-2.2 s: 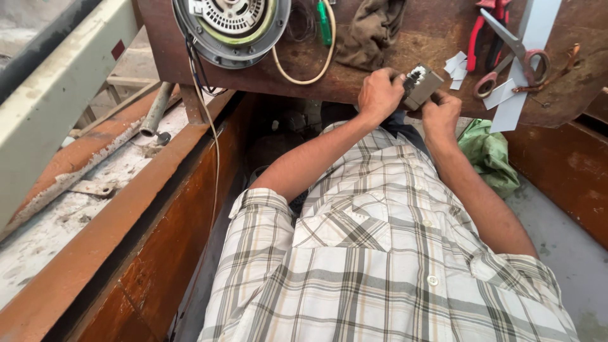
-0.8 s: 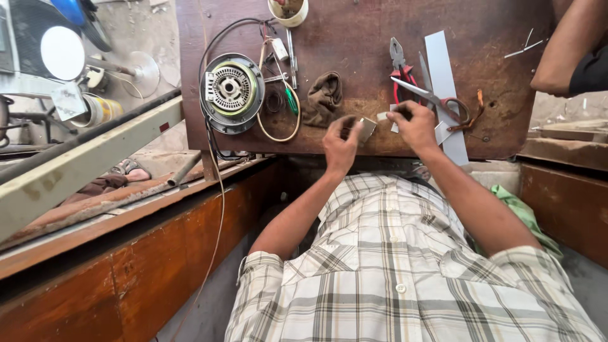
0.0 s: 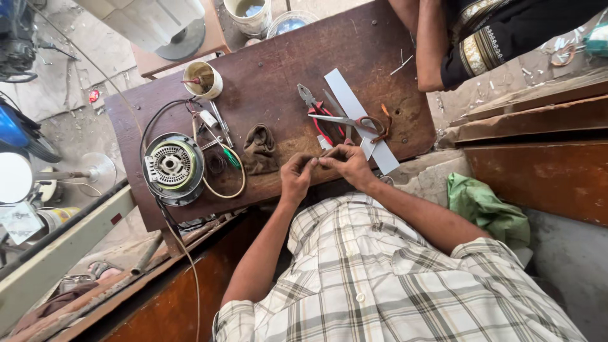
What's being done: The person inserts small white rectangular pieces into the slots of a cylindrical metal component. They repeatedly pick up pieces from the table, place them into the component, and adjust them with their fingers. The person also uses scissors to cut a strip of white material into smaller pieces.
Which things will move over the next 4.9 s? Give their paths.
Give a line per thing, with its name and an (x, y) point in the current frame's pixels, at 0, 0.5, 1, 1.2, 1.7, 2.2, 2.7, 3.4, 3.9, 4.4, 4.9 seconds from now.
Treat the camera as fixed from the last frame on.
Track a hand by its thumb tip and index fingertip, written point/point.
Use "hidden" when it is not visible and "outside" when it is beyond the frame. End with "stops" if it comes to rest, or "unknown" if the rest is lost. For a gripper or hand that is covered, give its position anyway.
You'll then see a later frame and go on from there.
slotted metal stator core: (301, 175) (298, 177) (295, 178) (296, 179) (299, 183) (316, 161) (309, 164) (305, 171) (294, 181) stops
small white paper piece: (317, 161) (317, 180) (311, 181) (308, 184) (312, 186) hidden hidden hidden hidden hidden hidden
small white paper piece: hidden hidden (322, 154) (322, 154) (322, 154) (322, 154) (332, 153) (318, 176) (296, 187) (290, 188) (294, 185)
left hand: (316, 158)/(314, 158) (296, 170)/(296, 160) (293, 178)/(290, 166) (294, 180)/(292, 168) (296, 182)/(293, 169) (320, 156)/(308, 148) (326, 168)/(314, 153) (307, 164)/(299, 156) (294, 189)/(288, 174) stops
right hand: (325, 158)/(325, 158) (318, 184)/(320, 180) (310, 186)/(314, 183) (307, 189)/(308, 184) (312, 189)/(309, 181) (335, 179)/(335, 161) (344, 152)/(342, 151) (326, 178)/(329, 173) (313, 194)/(308, 190) (307, 196)/(305, 189) (312, 191)/(306, 185)

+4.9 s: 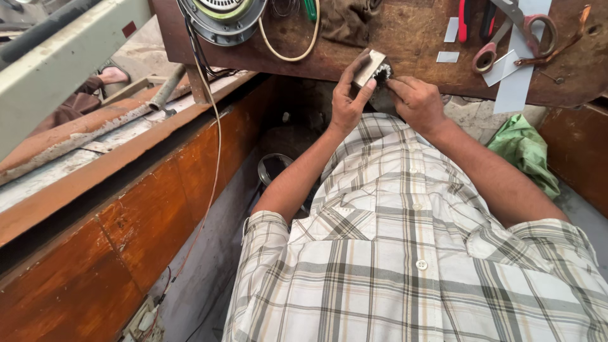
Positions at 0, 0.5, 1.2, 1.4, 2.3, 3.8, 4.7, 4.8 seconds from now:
slotted metal stator core: (372, 71) (378, 63) (395, 60) (397, 59) (391, 48) (388, 57) (406, 62) (406, 61)
small white paper piece: (447, 57) (447, 57) (438, 40) (441, 40) (414, 85) (399, 73) hidden hidden
left hand: (371, 83)/(365, 58) (379, 76)/(373, 50) (403, 64)/(405, 38) (410, 56)/(414, 35) (408, 66)/(410, 61) (390, 50)/(386, 27) (386, 56)/(388, 51) (388, 54)/(390, 51)
right hand: (392, 94)/(389, 81) (397, 90)/(392, 78) (440, 46)/(449, 38) (442, 45)/(453, 35) (414, 98)/(425, 79) (398, 83)/(403, 71) (420, 64)/(418, 61) (419, 63)/(417, 61)

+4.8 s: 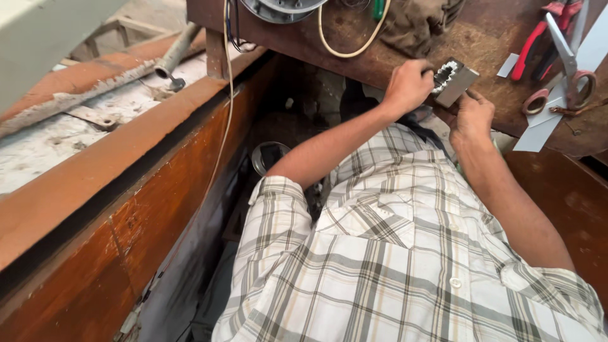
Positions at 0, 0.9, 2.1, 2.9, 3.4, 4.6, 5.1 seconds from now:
scissors with reddish handles: (568, 68) (568, 68) (568, 68) (568, 68) (580, 72) (521, 133) (530, 133)
wide white paper offcut: (544, 110) (544, 110) (544, 110) (498, 99) (515, 83) (542, 60) (546, 61)
small white paper piece: (508, 66) (475, 108) (510, 146) (570, 138) (528, 119) (571, 97) (582, 102)
left hand: (432, 70)/(432, 67) (407, 101)/(397, 104) (475, 132)/(476, 125) (481, 103)/(478, 96) (502, 93)/(495, 83) (530, 69)/(526, 57) (540, 70)/(536, 60)
right hand: (457, 86)/(453, 83) (458, 113)/(462, 104) (483, 132)/(482, 130) (536, 132)/(539, 127) (535, 93)/(539, 88) (484, 152)/(491, 104) (485, 152)/(498, 106)

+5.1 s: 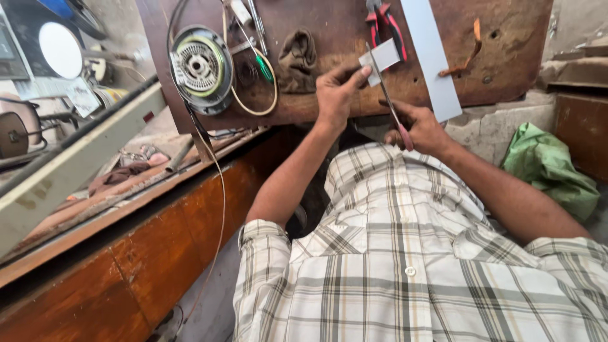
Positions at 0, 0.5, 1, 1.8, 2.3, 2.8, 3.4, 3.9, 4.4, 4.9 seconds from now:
scissors with reddish handles: (392, 110) (405, 107) (445, 96) (436, 101) (440, 90) (419, 120) (416, 129) (419, 122) (434, 59) (455, 63)
wide white paper offcut: (381, 57) (404, 67) (404, 67) (404, 88) (400, 83) (405, 67) (404, 71) (425, 77) stops
small white paper piece: (373, 77) (385, 94) (418, 109) (405, 104) (395, 95) (395, 78) (391, 84) (388, 90) (386, 92) (383, 94)
small white paper piece: hidden hidden (387, 80) (394, 96) stops
left hand: (366, 67)/(367, 61) (382, 95)/(381, 93) (392, 95)/(380, 74) (393, 95)/(394, 91) (388, 91)/(388, 84) (386, 73)/(388, 66) (382, 79)/(383, 73) (384, 90)/(383, 88) (359, 75)/(358, 69) (375, 93)/(373, 88)
right hand: (382, 139)/(381, 101) (393, 135)/(394, 103) (419, 116)/(431, 90) (408, 114)/(420, 80) (408, 108)/(422, 75) (399, 147)/(397, 107) (394, 151)/(392, 112) (394, 143)/(392, 104) (407, 85)/(420, 59) (385, 106)/(382, 94)

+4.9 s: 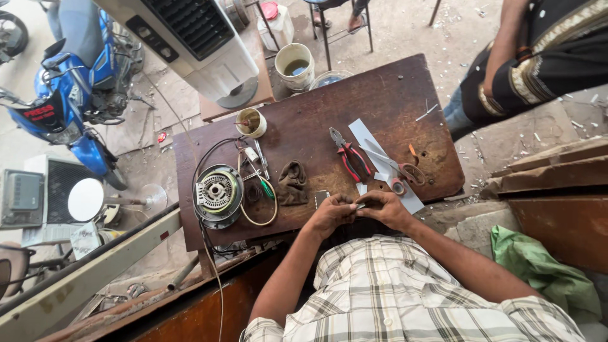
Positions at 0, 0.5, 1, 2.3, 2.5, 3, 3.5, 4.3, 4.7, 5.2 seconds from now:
slotted metal stator core: (321, 199) (321, 199) (321, 199) (325, 219) (328, 220) (333, 222) (337, 221) (340, 199) (334, 193) (334, 193)
small white paper piece: (359, 205) (359, 200) (356, 197) (352, 224) (353, 220) (353, 225) (354, 223) hidden hidden hidden
small white paper piece: (360, 186) (360, 186) (360, 186) (360, 186) (360, 186) (360, 186) (360, 186) (375, 193) (347, 196) (339, 200)
left hand: (352, 204)/(352, 201) (353, 202)/(355, 198) (351, 191)/(353, 192) (339, 215)/(338, 206) (341, 216)/(340, 207) (342, 217)/(340, 207) (343, 217)/(341, 207) (354, 198)/(339, 181) (355, 195)/(357, 192) (349, 204)/(352, 202)
right hand: (362, 213)/(358, 205) (364, 200)/(363, 197) (360, 197)/(359, 195) (358, 229)/(355, 225) (357, 225)/(357, 221) (357, 231)/(353, 223) (359, 229)/(353, 222) (381, 197)/(385, 191) (366, 193)/(365, 191) (357, 203)/(357, 202)

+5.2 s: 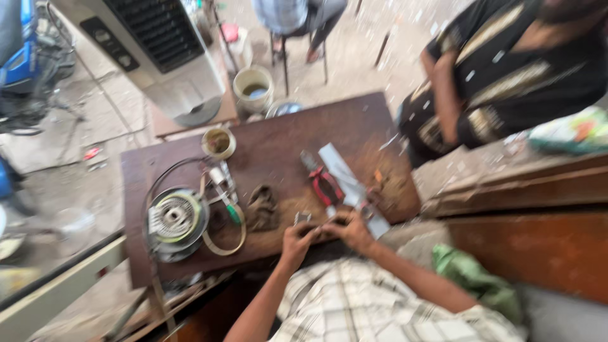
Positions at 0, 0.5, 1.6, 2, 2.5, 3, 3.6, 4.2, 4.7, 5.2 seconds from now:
slotted metal stator core: (303, 219) (313, 232) (313, 246) (314, 248) (312, 242) (323, 229) (325, 220) (325, 220) (325, 241) (316, 246)
small white paper piece: (331, 212) (331, 212) (331, 212) (331, 212) (331, 212) (341, 236) (363, 229) (360, 231) (357, 237) (320, 247)
small white paper piece: (321, 228) (330, 237) (321, 251) (317, 253) (318, 247) hidden hidden hidden hidden hidden
left hand: (319, 230)/(322, 228) (313, 224)/(307, 219) (312, 245)/(307, 232) (311, 245)/(306, 232) (312, 243)/(306, 230) (330, 224)/(316, 216) (343, 235)/(342, 233) (335, 228)/(337, 226) (324, 236)/(317, 228) (316, 248)/(312, 234)
right hand: (327, 229)/(326, 228) (335, 242)/(338, 238) (327, 252)/(330, 250) (330, 261)/(326, 251) (327, 253)/(323, 246) (353, 248)/(350, 240) (346, 232)/(341, 229) (347, 230)/(343, 229) (352, 250)/(357, 248) (333, 257)/(333, 252)

